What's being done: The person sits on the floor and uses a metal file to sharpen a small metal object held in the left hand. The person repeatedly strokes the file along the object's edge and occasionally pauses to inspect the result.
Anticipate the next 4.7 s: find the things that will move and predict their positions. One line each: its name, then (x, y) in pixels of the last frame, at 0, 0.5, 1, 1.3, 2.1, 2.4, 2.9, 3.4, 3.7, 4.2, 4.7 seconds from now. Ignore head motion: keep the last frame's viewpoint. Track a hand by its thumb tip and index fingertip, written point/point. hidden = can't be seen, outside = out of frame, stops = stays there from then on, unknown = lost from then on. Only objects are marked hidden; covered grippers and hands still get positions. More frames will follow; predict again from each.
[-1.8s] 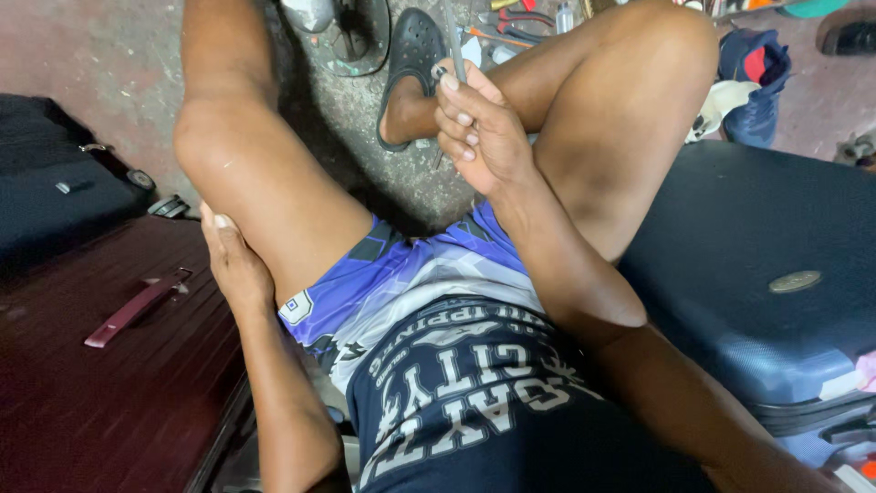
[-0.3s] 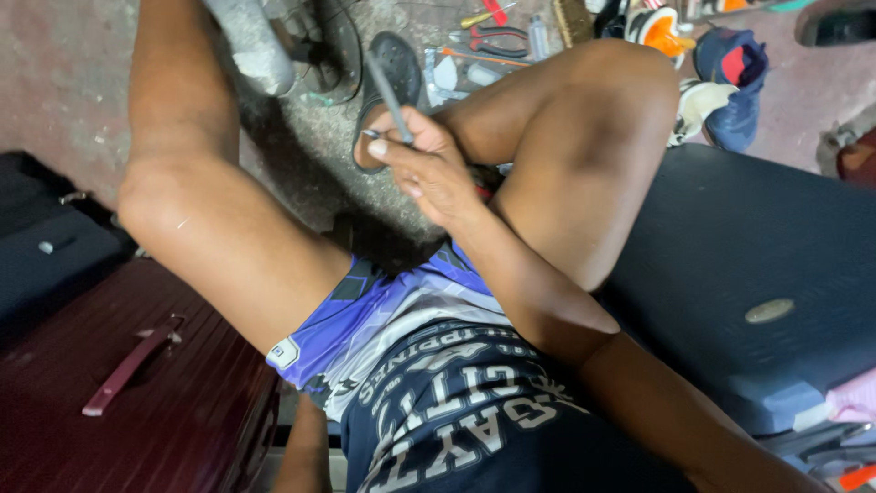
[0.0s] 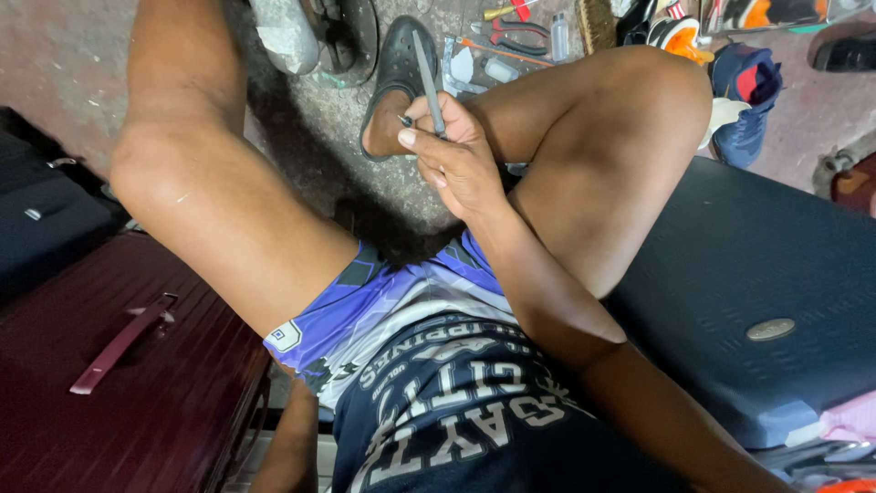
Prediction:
gray metal file: (428, 84) (388, 99) (444, 100) (444, 111) (394, 124) (366, 153) (476, 150) (469, 192) (500, 162) (434, 189) (327, 141)
small dark metal pin: (405, 120) (378, 129) (422, 134) (419, 132) hidden hidden (458, 189) (433, 227) (463, 192) hidden hidden
left hand: (306, 308)/(291, 302) (313, 316)/(296, 311) (314, 316)/(294, 312) (320, 312)/(295, 307) (324, 312)/(296, 305) (334, 312)/(304, 305) (243, 304)/(242, 294) (368, 224)/(384, 209) (430, 219)/(448, 195) (430, 197)/(441, 186) (311, 145)/(329, 133)
right hand: (409, 132)/(416, 118) (388, 138)/(386, 136) (421, 143)/(430, 130) (422, 139)/(429, 125) (401, 156)/(402, 159) (382, 178)/(382, 180) (459, 202)/(459, 182) (429, 244)/(438, 221) (464, 207)/(467, 185) (421, 233)/(416, 208) (398, 258)/(401, 250)

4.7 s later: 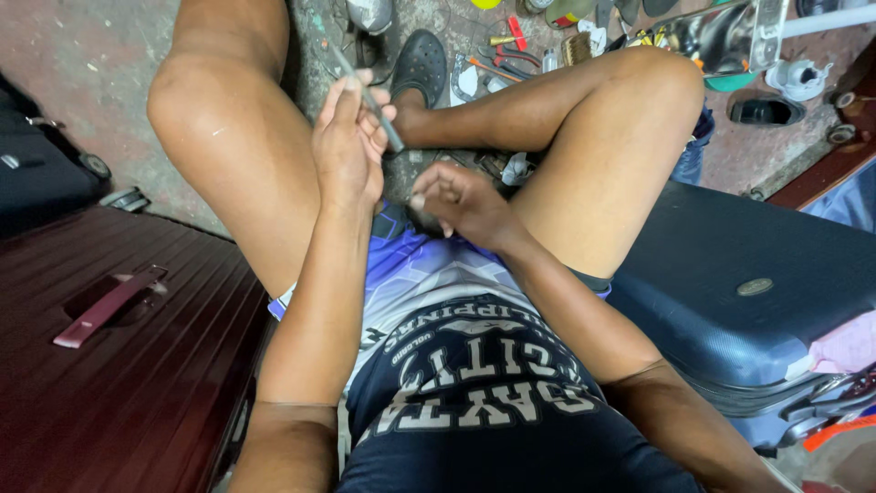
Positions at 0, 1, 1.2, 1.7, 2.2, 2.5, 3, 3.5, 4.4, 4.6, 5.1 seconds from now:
gray metal file: (361, 86) (371, 78) (366, 69) (379, 58) outside outside outside outside outside stops
small dark metal pin: hidden (660, 149) (690, 153) (640, 107) outside outside hidden hidden hidden hidden hidden
left hand: (347, 88)/(364, 81) (372, 97)/(375, 64) (366, 99)/(377, 74) (382, 82)/(390, 58) outside outside outside outside outside outside outside
right hand: (417, 206)/(419, 199) (681, 158)/(678, 144) (712, 168)/(707, 152) (650, 119)/(650, 102) outside outside outside outside outside outside outside

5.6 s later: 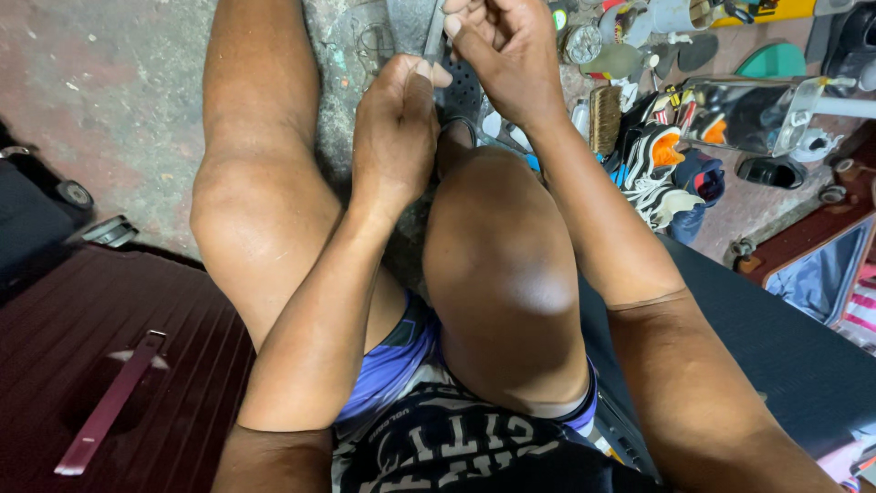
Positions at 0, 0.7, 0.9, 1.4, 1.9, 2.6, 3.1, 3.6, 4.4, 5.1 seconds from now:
left hand: (423, 69)/(446, 82) (421, 69)/(439, 76) (418, 66)/(437, 67) (417, 67)/(437, 71) (417, 69)/(435, 76) (415, 60)/(437, 66) (418, 67)/(439, 75) stops
right hand: (456, 29)/(458, 16) (453, 14)/(457, 13) (464, 8)/(472, 14) (454, 17)/(467, 33) (460, 24)/(461, 19) (465, 35)/(474, 48) (460, 15)/(467, 34) (471, 21)/(472, 36) (466, 21)/(471, 42) (454, 44)/(453, 44)

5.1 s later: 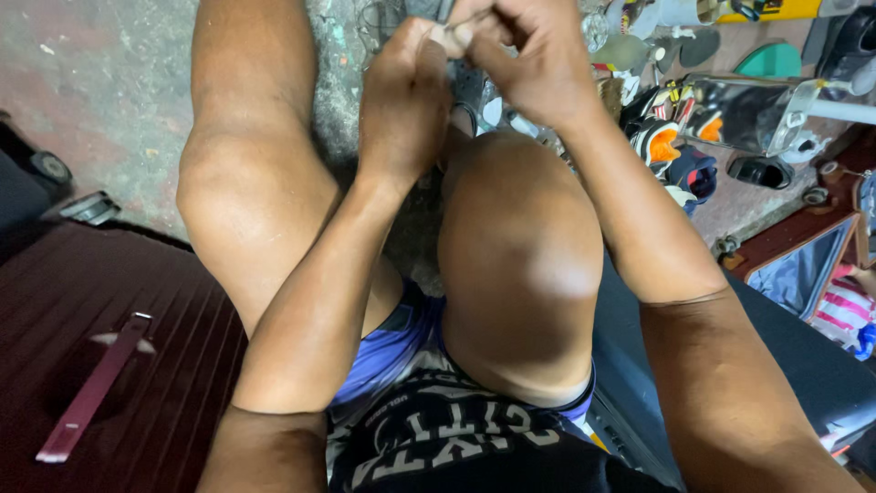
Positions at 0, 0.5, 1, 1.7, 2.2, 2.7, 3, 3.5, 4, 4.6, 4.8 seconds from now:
gray metal file: (445, 10) outside outside outside outside outside outside (588, 156) (565, 171) (611, 205) (695, 273)
small dark metal pin: hidden (617, 94) (621, 197) (642, 226) (616, 276) (651, 262) (684, 250) (632, 236) (609, 248) (602, 301) (614, 375)
left hand: (427, 39)/(457, 49) (422, 61)/(446, 69) (386, 15)/(409, 21) (435, 36)/(459, 52) (425, 19)/(449, 36) outside (446, 39)/(468, 23) (615, 249)/(614, 221) (607, 266)/(605, 246) (598, 309)/(596, 295) (606, 382)/(605, 364)
right hand: (466, 17)/(465, 18) (627, 109)/(661, 91) (614, 213)/(647, 194) (630, 243)/(665, 233) (608, 290)/(639, 271) (670, 289)/(669, 260) (709, 272)/(693, 236) (629, 254)/(653, 229) (599, 253)/(640, 253) (705, 314)/(662, 239) (687, 328)/(594, 286)

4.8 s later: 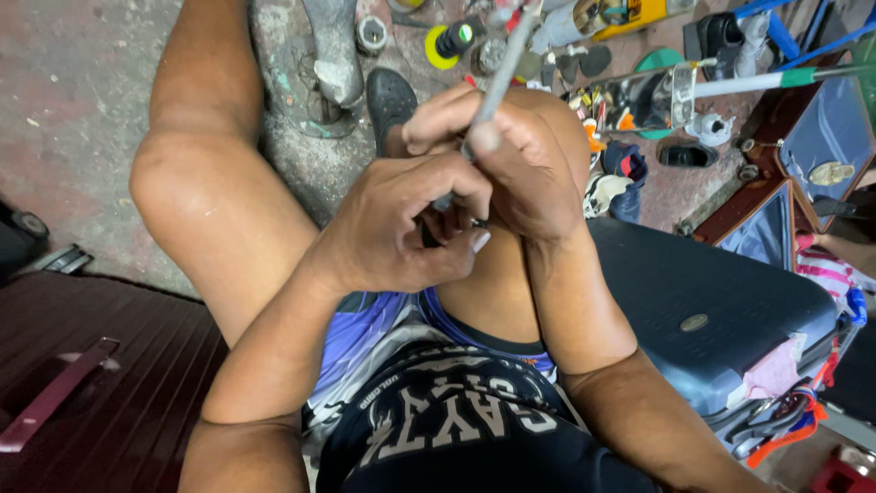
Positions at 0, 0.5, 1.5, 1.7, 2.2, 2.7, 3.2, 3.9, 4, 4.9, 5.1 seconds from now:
gray metal file: (495, 93) outside outside (358, 2) (357, 6) outside outside outside outside outside outside
small dark metal pin: (480, 223) (423, 120) outside outside outside outside outside outside stops
left hand: (479, 235)/(467, 211) (355, 51)/(339, 43) outside outside outside outside outside outside stops
right hand: (487, 125)/(431, 134) (678, 26)/(614, 46) (384, 35)/(379, 10) (382, 31)/(376, 3) (377, 35)/(375, 2) (377, 32)/(380, 15) (374, 11)/outside outside outside (377, 16)/outside (378, 11)/outside

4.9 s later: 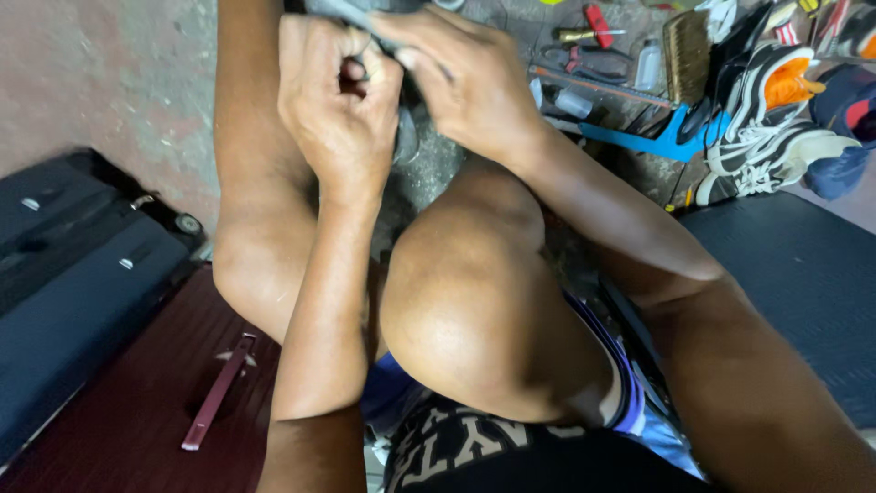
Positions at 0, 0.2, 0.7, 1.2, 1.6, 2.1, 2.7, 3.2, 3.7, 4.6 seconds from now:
gray metal file: (356, 18) (401, 45) (385, 33) (405, 58) (405, 16) (407, 21) (410, 28) (390, 31) (357, 14) (375, 14)
left hand: (370, 44)/(359, 56) (368, 41)/(358, 54) (371, 47)/(356, 58) (366, 47)/(355, 56) (369, 46)/(356, 56) (369, 48)/(359, 57) (371, 40)/(362, 44) (380, 41)/(372, 38) (391, 37)/(374, 42) (379, 46)/(376, 41)
right hand: (422, 62)/(396, 24) (422, 61)/(398, 25) (436, 71)/(423, 42) (428, 72)/(406, 38) (414, 28)/outside (407, 3)/(419, 14) (433, 53)/(417, 18) (420, 50)/(397, 22) (415, 56)/(392, 21) (415, 37)/(395, 9)

